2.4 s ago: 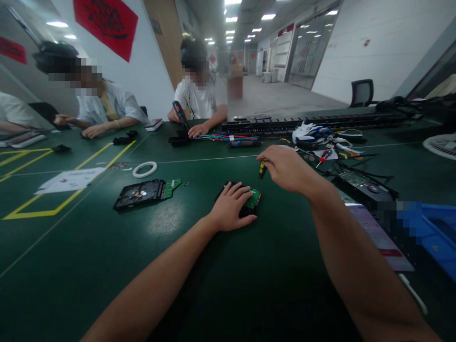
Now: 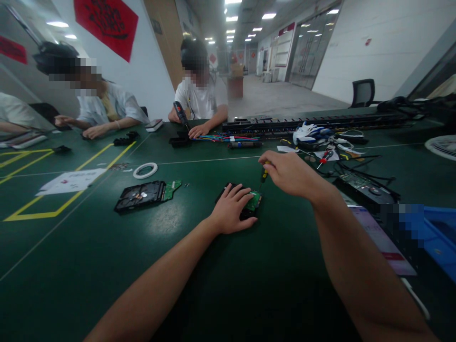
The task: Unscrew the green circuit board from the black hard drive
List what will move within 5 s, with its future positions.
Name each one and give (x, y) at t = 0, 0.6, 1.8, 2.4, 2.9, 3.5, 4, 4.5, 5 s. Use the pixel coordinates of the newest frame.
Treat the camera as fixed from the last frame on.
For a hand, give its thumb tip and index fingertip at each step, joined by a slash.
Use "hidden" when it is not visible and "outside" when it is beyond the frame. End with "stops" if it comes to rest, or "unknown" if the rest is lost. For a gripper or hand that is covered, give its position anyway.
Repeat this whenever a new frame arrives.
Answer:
right hand: (265, 164)/(259, 164) (263, 167)/(257, 168) (263, 168)/(261, 169) (268, 168)/(261, 167) (267, 167)/(260, 169) (264, 167)/(264, 167) (260, 166)/(261, 169) (264, 166)/(264, 167) (260, 166)/(270, 169)

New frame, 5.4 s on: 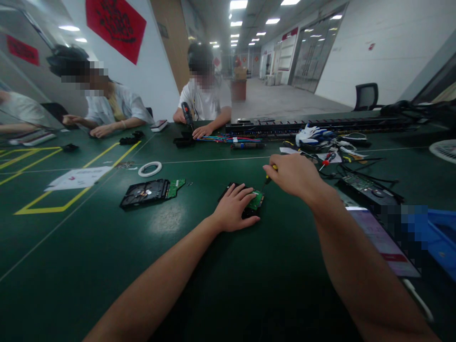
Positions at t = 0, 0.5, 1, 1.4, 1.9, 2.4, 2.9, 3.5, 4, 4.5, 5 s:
right hand: (266, 165)/(272, 167) (263, 175)/(271, 170) (260, 172)/(270, 169) (267, 177)/(266, 175) (265, 178)/(259, 170) (265, 179)/(258, 176) (267, 177)/(260, 171) (265, 180)/(260, 173) (267, 179)/(260, 175) (265, 177)/(261, 172) (265, 176)/(263, 170)

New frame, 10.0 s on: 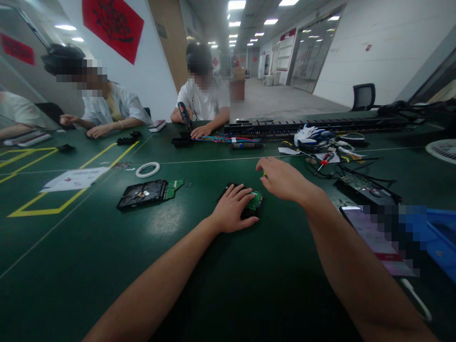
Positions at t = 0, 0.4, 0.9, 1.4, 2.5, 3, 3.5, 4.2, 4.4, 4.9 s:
right hand: (263, 177)/(258, 170) (263, 176)/(260, 169) (263, 176)/(261, 170) (264, 178)/(260, 173) (263, 176)/(261, 173) (262, 175)/(262, 171) (260, 173)/(264, 172) (266, 176)/(262, 173) (266, 173)/(267, 172) (266, 181)/(261, 179)

